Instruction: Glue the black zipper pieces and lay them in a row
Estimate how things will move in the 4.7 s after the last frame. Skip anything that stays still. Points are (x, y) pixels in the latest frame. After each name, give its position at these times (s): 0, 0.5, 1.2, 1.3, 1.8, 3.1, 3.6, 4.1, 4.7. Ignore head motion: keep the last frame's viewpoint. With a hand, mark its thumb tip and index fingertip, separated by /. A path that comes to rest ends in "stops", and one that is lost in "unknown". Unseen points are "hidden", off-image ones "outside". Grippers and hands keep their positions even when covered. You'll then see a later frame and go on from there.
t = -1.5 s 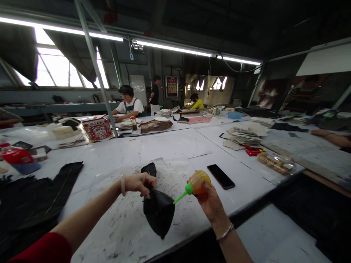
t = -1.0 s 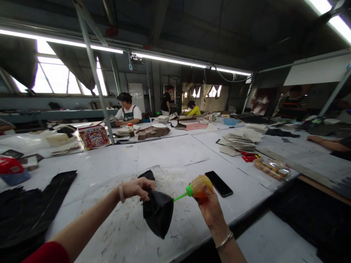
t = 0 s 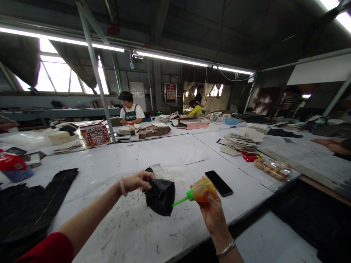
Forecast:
amber glue bottle with green nozzle: (202, 191) (204, 191) (213, 178) (213, 178) (213, 180) (201, 192) (196, 192) (192, 193) (190, 197)
black zipper fabric strip: (158, 194) (145, 171) (155, 195) (156, 194) (158, 197) hidden hidden (141, 215) (141, 210)
left hand: (151, 188)/(150, 185) (152, 164)/(145, 165) (161, 178)/(155, 180) (162, 176)/(155, 179) (164, 175)/(158, 180) unknown
right hand: (206, 188)/(205, 178) (211, 187)/(203, 181) (220, 174)/(216, 172) (219, 174)/(215, 172) (218, 176)/(215, 173) (214, 185)/(199, 186) unknown

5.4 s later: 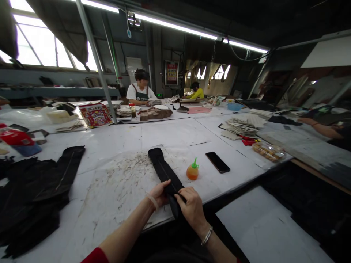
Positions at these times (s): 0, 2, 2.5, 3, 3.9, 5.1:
amber glue bottle with green nozzle: (192, 172) (192, 172) (192, 172) (192, 172) (222, 167) (184, 167)
black zipper fabric strip: (167, 179) hidden hidden (158, 169) (160, 188) (158, 191)

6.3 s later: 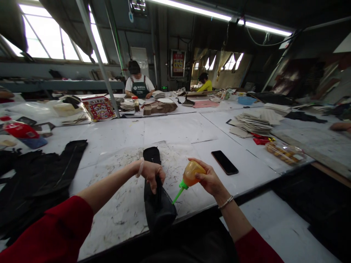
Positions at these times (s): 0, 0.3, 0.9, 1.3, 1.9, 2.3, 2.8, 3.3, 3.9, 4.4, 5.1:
amber glue bottle with green nozzle: (192, 174) (196, 175) (210, 173) (217, 170) (224, 170) (226, 172) (218, 176) (232, 164) (231, 152) (228, 155) (229, 155)
black zipper fabric strip: (156, 191) (157, 191) (164, 185) (168, 178) (172, 172) (174, 169) (175, 158) (157, 162) (176, 159) (175, 161) (175, 163)
left hand: (154, 196)/(159, 189) (154, 194)/(159, 187) (162, 181)/(163, 175) (166, 174)/(166, 169) (171, 168)/(169, 164) (173, 164)/(170, 162) (176, 153)/(170, 152) (170, 141)/(161, 146) (183, 146)/(177, 151) (181, 146)/(176, 150) (184, 146)/(179, 149)
right hand: (194, 175)/(190, 159) (200, 176)/(194, 160) (215, 170)/(209, 160) (223, 167)/(220, 158) (230, 168)/(228, 157) (232, 171)/(231, 159) (227, 175)/(221, 163) (242, 161)/(234, 154) (240, 147)/(235, 145) (236, 150)/(231, 147) (235, 152)/(237, 146)

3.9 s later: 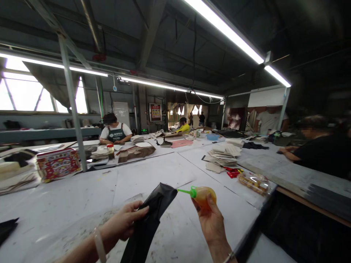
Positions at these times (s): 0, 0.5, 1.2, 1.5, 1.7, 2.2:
amber glue bottle with green nozzle: (204, 198) (204, 202) (204, 203) (202, 204) (201, 206) (194, 225)
black zipper fabric strip: (146, 226) (146, 228) (145, 232) (145, 235) (144, 235) (135, 240)
left hand: (153, 206)/(149, 211) (152, 205)/(149, 209) (155, 204)/(152, 208) (157, 204)/(153, 207) (157, 204)/(151, 208) (147, 199)/(143, 203)
right hand: (209, 192)/(206, 190) (207, 196)/(204, 193) (205, 199)/(207, 191) (202, 201)/(206, 190) (200, 203)/(205, 191) (198, 213)/(189, 217)

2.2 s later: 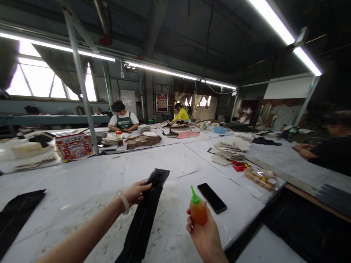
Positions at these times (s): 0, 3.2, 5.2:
amber glue bottle with green nozzle: (198, 210) (174, 215) (174, 215)
black zipper fabric strip: (144, 218) outside hidden
black zipper fabric strip: (15, 217) hidden outside
right hand: (204, 200)/(194, 203) outside unknown

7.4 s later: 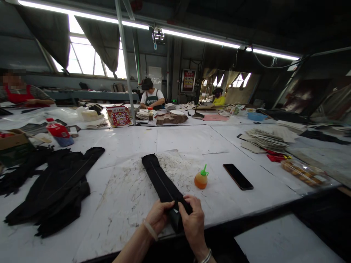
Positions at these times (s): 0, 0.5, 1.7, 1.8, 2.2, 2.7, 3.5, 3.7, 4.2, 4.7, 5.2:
amber glue bottle with green nozzle: (201, 180) (201, 180) (201, 180) (201, 180) (201, 180) (203, 180) (209, 182) (200, 180) (188, 176) (185, 174) (185, 171)
black zipper fabric strip: (163, 187) (168, 188) (161, 192) (161, 191) (161, 195) (161, 190) (159, 200) stops
left hand: (176, 202)/(174, 196) (180, 200)/(179, 194) (171, 213)/(163, 216) (168, 214)/(156, 214) (170, 216)/(177, 198) (167, 222)/(170, 205) (161, 212)/(165, 204) (159, 212)/(164, 205) (158, 212)/(162, 203) (158, 212)/(163, 204) (157, 211)/(164, 204)
right hand: (184, 203)/(184, 204) (185, 202)/(193, 193) (171, 208)/(173, 198) (171, 209)/(172, 197) (176, 201)/(179, 190) unknown

